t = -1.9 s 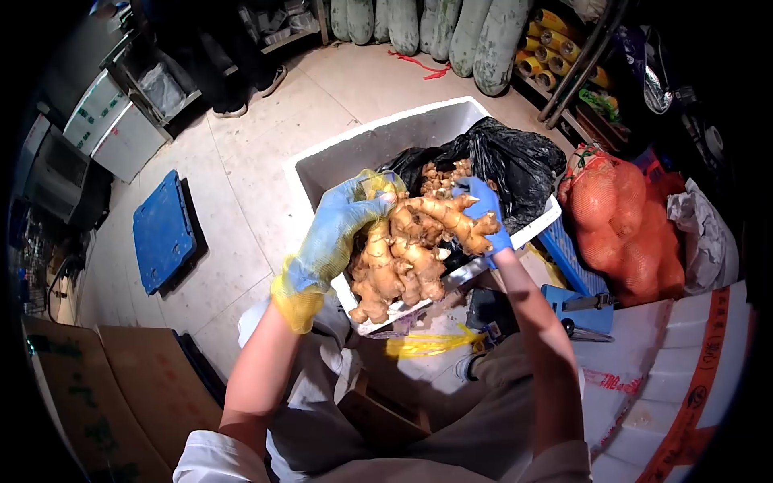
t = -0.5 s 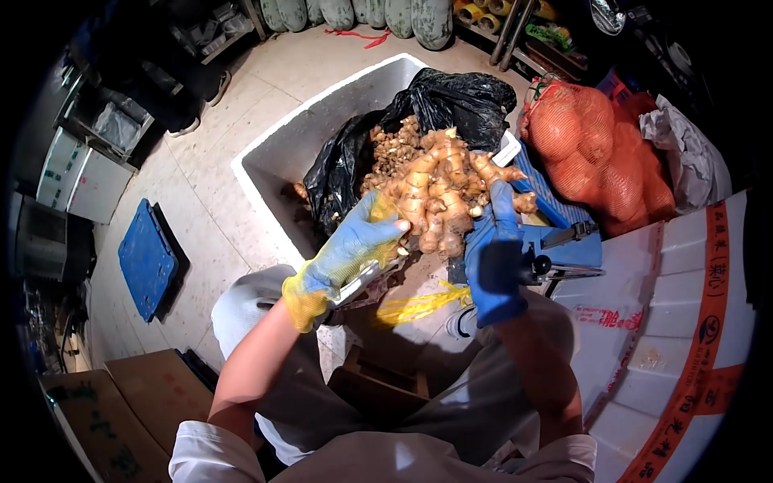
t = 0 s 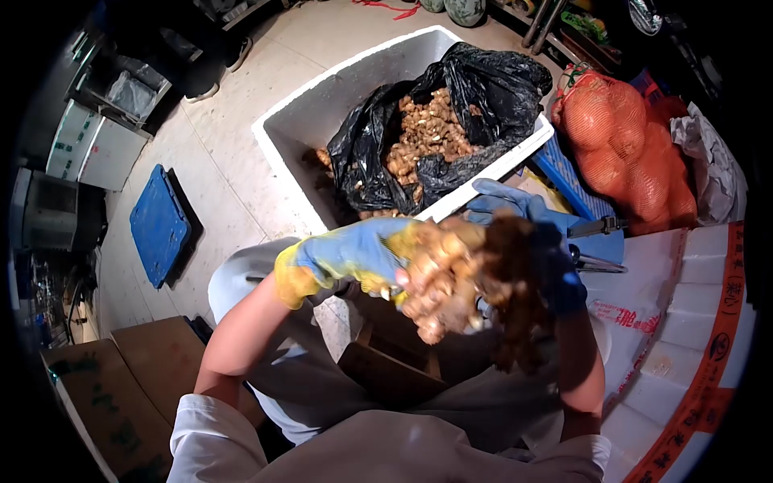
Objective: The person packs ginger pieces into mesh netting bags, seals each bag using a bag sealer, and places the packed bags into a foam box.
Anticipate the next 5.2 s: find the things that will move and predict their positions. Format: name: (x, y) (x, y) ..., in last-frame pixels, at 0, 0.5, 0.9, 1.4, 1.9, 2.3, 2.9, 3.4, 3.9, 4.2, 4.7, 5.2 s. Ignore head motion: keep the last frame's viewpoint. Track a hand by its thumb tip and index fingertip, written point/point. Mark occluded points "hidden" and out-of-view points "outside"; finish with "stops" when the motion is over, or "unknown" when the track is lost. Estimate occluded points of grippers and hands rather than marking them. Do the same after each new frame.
large ginger root: (477, 280) (471, 388) (478, 371) (512, 292) (487, 122) (445, 98) (365, 74) (507, 325) (495, 329) (491, 325) (452, 347) (478, 316)
yellow mesh bag: (338, 258) (399, 317) (407, 283) (395, 252) (412, 200) (391, 181) (329, 140) (435, 286) (434, 288) (451, 280) (429, 308) (450, 267)
left hand: (400, 285)/(435, 252) (437, 380)/(461, 359) (439, 348)/(458, 324) (416, 299)/(458, 250) (430, 169)/(431, 126) (396, 144)/(392, 113) (324, 132)/(329, 115) (430, 295)/(461, 256) (426, 298)/(456, 263) (433, 309)/(463, 271) (400, 320)/(438, 288) (430, 302)/(456, 269)
right hand: (518, 232)/(487, 212) (375, 290)/(357, 278) (412, 217)/(407, 221) (468, 240)/(453, 223) (476, 203)/(452, 186) (450, 189)/(427, 184) (585, 179)/(573, 163) (503, 218)/(463, 207) (474, 242)/(471, 237) (488, 211)/(474, 209) (492, 262)/(463, 242) (483, 202)/(481, 211)

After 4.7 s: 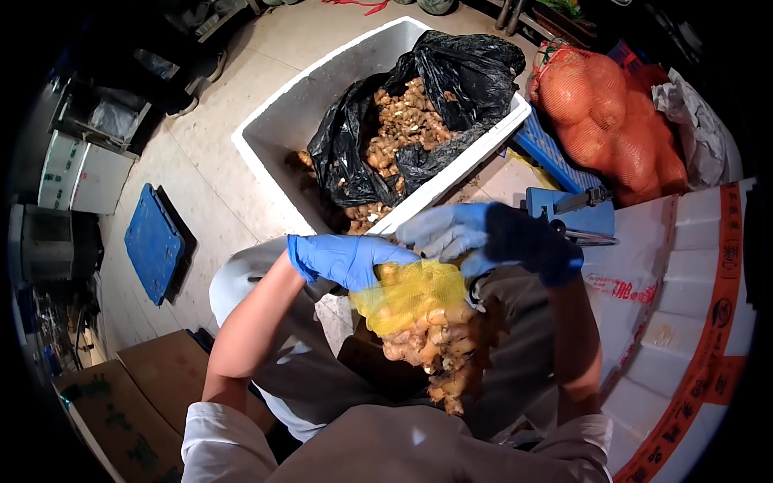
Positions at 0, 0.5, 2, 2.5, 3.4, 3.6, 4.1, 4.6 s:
large ginger root: (437, 332) (460, 298) (401, 106) (411, 111) (442, 171) (441, 177) (428, 268) (427, 306)
yellow mesh bag: (411, 295) (426, 252) (384, 127) (395, 139) (439, 181) (443, 185) (415, 271) (417, 305)
left hand: (381, 309)/(418, 275) (408, 288)/(434, 254) (365, 129)/(375, 115) (358, 136)/(376, 128) (384, 190)/(396, 156) (377, 197)/(389, 159) (361, 267)/(383, 213) (375, 291)/(400, 253)
right hand: (460, 242)/(432, 226) (450, 185)/(451, 193) (438, 132)/(444, 133) (442, 198)/(446, 178) (568, 220)/(575, 206) (579, 210)/(583, 203) (544, 202)/(519, 199) (466, 286)/(454, 256)

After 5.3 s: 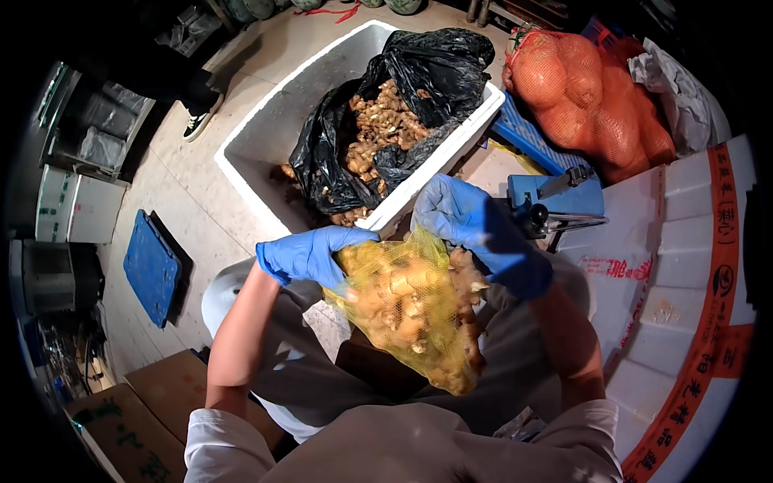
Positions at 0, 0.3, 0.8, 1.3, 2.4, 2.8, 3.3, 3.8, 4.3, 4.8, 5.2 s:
large ginger root: (414, 308) (406, 317) (402, 313) (413, 316) (418, 296) (426, 253) (389, 228) (403, 245) (396, 242) (387, 229) (393, 260)
yellow mesh bag: (406, 304) (398, 317) (396, 316) (406, 310) (416, 289) (426, 248) (386, 228) (404, 241) (395, 239) (387, 230) (392, 257)
left hand: (353, 302)/(382, 252) (339, 299)/(372, 258) (344, 295)/(374, 259) (349, 300)/(384, 254) (352, 295)/(381, 240) (358, 266)/(378, 207) (325, 244)/(336, 194) (332, 251)/(346, 203) (341, 250)/(353, 208) (340, 247)/(346, 205) (343, 267)/(356, 224)
right hand: (426, 221)/(423, 213) (466, 231)/(453, 210) (436, 280)/(436, 260) (418, 219)/(412, 215) (455, 176)/(452, 185) (517, 150)/(515, 139) (505, 150)/(487, 130) (471, 189)/(470, 185) (464, 178)/(459, 174) (440, 180)/(444, 181) (433, 193)/(439, 188)

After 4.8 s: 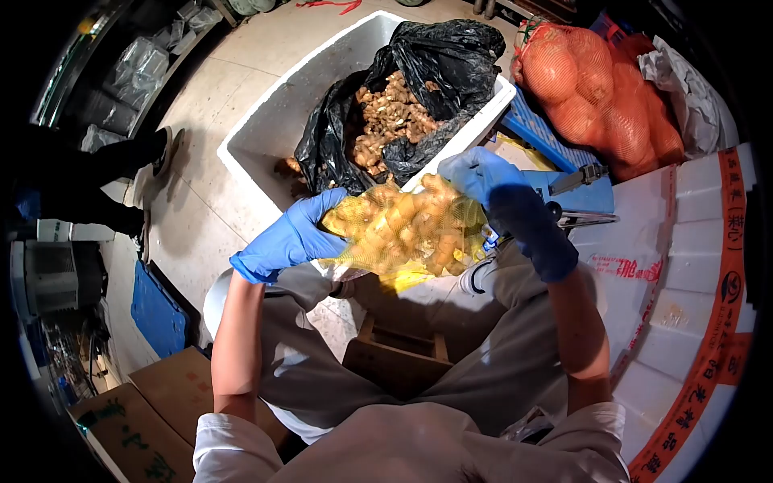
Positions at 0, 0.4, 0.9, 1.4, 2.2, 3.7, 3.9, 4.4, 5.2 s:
large ginger root: (401, 228) (407, 260) (402, 224) (410, 211) (416, 255) (401, 228) (403, 224) (410, 238) (405, 247)
yellow mesh bag: (401, 229) (407, 259) (401, 224) (409, 212) (415, 255) (401, 228) (403, 224) (413, 234) (405, 246)
left hand: (351, 247)/(357, 202) (354, 268)/(367, 222) (350, 241)/(356, 203) (358, 232)/(353, 190) (384, 260)/(390, 228) (359, 223)/(354, 201) (364, 219)/(358, 199) (363, 239)/(364, 214) (361, 250)/(364, 222)
right hand: (457, 178)/(461, 178) (451, 192)/(457, 187) (485, 187)/(482, 174) (452, 180)/(452, 163) (419, 215)/(415, 202) (463, 171)/(457, 182) (451, 181)/(459, 180) (486, 176)/(467, 162) (457, 183)/(455, 176)

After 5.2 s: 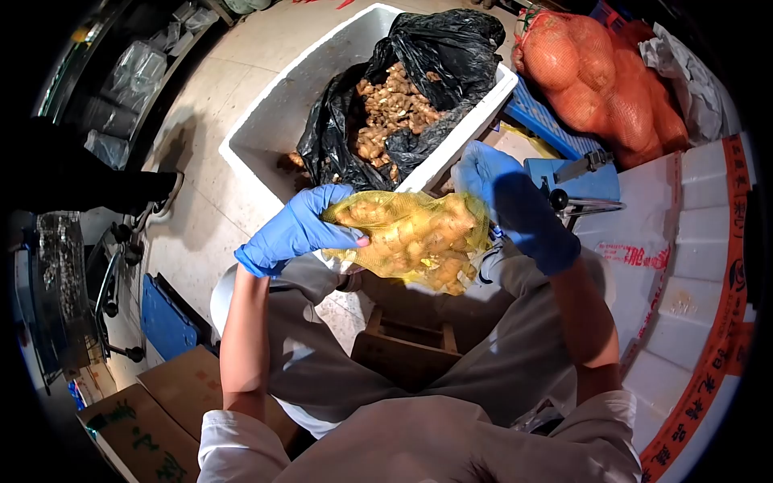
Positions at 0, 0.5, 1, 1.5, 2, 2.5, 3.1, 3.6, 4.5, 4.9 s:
large ginger root: (411, 237) (399, 231) (399, 234) (418, 220) (432, 218) (382, 138) (396, 137) (376, 166) (407, 133) (456, 116)
yellow mesh bag: (411, 235) (397, 229) (418, 218) (417, 213) (433, 214) (385, 138) (406, 132) (394, 167) (397, 126) (455, 104)
left hand: (366, 241)/(368, 213) (365, 224)/(372, 188) (356, 217)/(370, 199) (364, 196)/(373, 191) (367, 177)/(381, 182) (295, 142)/(305, 139) (310, 140)/(322, 135) (291, 150)/(315, 139) (365, 200)/(368, 186) (365, 106)/(397, 63)
right hand: (461, 171)/(459, 163) (481, 177)/(489, 182) (488, 175)/(491, 143) (474, 158)/(486, 159) (488, 131)/(474, 125) (536, 110)/(529, 116) (525, 111)/(523, 113) (568, 109)/(570, 113) (466, 173)/(440, 147) (472, 151)/(465, 105)

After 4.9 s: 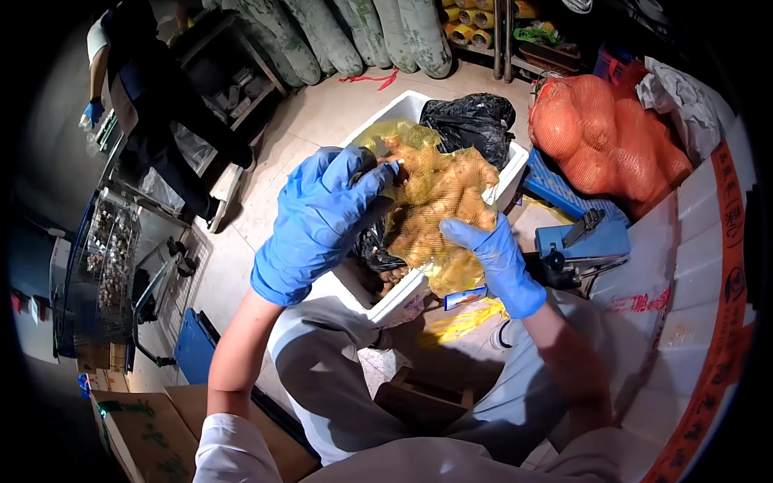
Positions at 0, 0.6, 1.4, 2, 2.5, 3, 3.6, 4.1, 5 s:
large ginger root: (437, 203) (426, 212) (407, 231) (399, 243) (367, 278) (377, 277) (440, 258) (431, 260) (442, 256)
yellow mesh bag: (430, 197) (417, 206) (390, 226) (385, 240) (369, 272) (378, 269) (438, 247) (431, 244) (434, 241)
left hand: (374, 202)/(388, 178) (356, 196)/(341, 170) (329, 179)/(330, 168) (323, 206)/(330, 192) (333, 241)/(324, 232) (350, 240)/(368, 233) (396, 256)/(387, 222) (387, 224)/(382, 222) (408, 235)/(408, 211)
right hand: (445, 226)/(446, 194) (436, 229)/(441, 202) (429, 255)/(430, 230) (430, 263)/(429, 239) (450, 274)/(428, 221) (420, 277)/(409, 218) (448, 231)/(441, 214) (452, 226)/(445, 208) (438, 226)/(432, 219)

